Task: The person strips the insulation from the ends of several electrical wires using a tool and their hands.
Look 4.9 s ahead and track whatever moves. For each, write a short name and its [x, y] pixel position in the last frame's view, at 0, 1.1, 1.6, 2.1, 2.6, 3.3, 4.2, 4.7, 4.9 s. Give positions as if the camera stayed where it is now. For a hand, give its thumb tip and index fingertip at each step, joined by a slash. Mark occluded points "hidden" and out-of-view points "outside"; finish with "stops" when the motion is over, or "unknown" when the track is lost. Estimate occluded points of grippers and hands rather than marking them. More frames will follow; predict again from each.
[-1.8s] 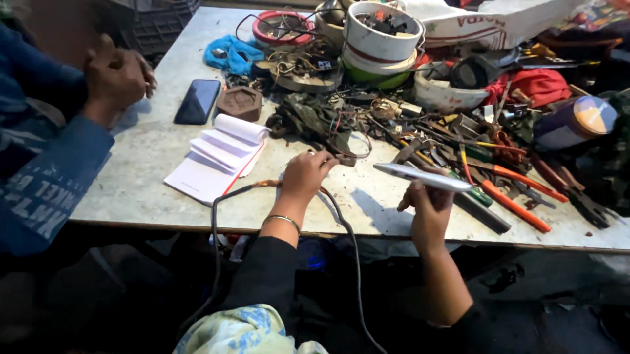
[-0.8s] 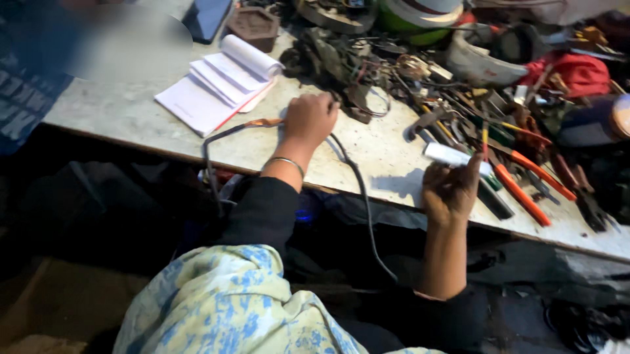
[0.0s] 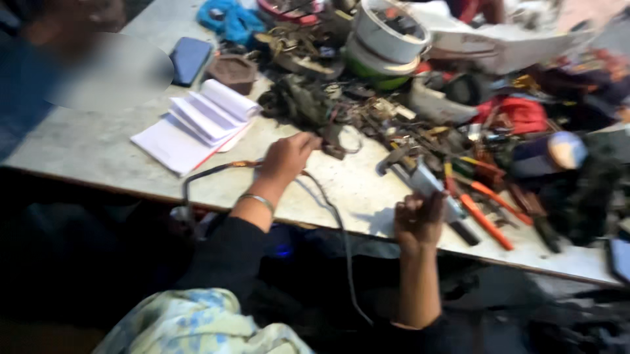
white utility knife: [433, 190] [435, 218] [450, 185] [445, 212] [429, 209] [432, 214] stops
left hand: [318, 141]/[310, 145] [329, 134]/[318, 134] [321, 135]/[309, 140] [321, 134]/[308, 138] [309, 126]/[298, 131] [322, 130]/[310, 139] [329, 129]/[319, 123] [327, 131]/[315, 137] [324, 134]/[312, 143]
right hand: [448, 199]/[434, 199] [431, 212]/[434, 198] [465, 187]/[454, 174] [455, 209]/[440, 200] [436, 205]/[422, 197] [432, 208]/[420, 199] [433, 205]/[428, 195] [436, 208]/[425, 200] [436, 207]/[422, 199]

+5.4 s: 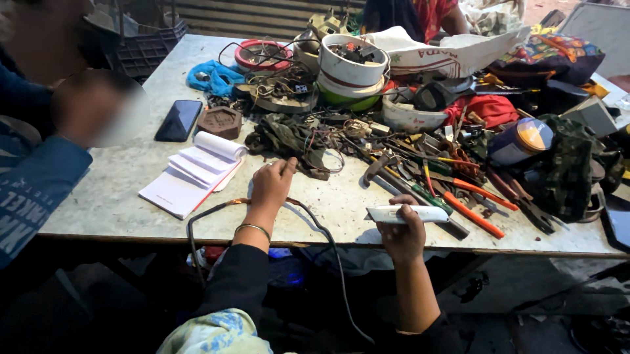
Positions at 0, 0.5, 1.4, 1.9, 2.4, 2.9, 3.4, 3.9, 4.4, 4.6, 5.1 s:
white utility knife: [407, 213] [406, 214] [403, 188] [380, 196] [367, 203] [369, 219] [356, 277] [384, 245] [391, 248] [382, 230] [367, 229]
black cable with exposed copper: [292, 202] [292, 202] [292, 202] [292, 202] [292, 202] [292, 202] [299, 195] [331, 203] [331, 219] [320, 205] [298, 202]
left hand: [295, 161]/[289, 171] [295, 162]/[290, 173] [295, 160]/[288, 169] [297, 167]/[289, 172] [310, 174]/[298, 170] [311, 174]/[304, 172] [305, 170]/[306, 167] [329, 185]/[317, 190] [334, 194]/[316, 202] [319, 178]/[307, 181] [300, 166]/[286, 143]
right hand: [407, 207]/[395, 203] [406, 209]/[394, 203] [411, 178]/[402, 178] [382, 193]/[366, 185] [351, 211]/[350, 191] [357, 225]/[355, 205] [333, 282]/[333, 253] [386, 237]/[369, 214] [396, 239]/[376, 219] [377, 224]/[370, 207] [382, 221]/[357, 207]

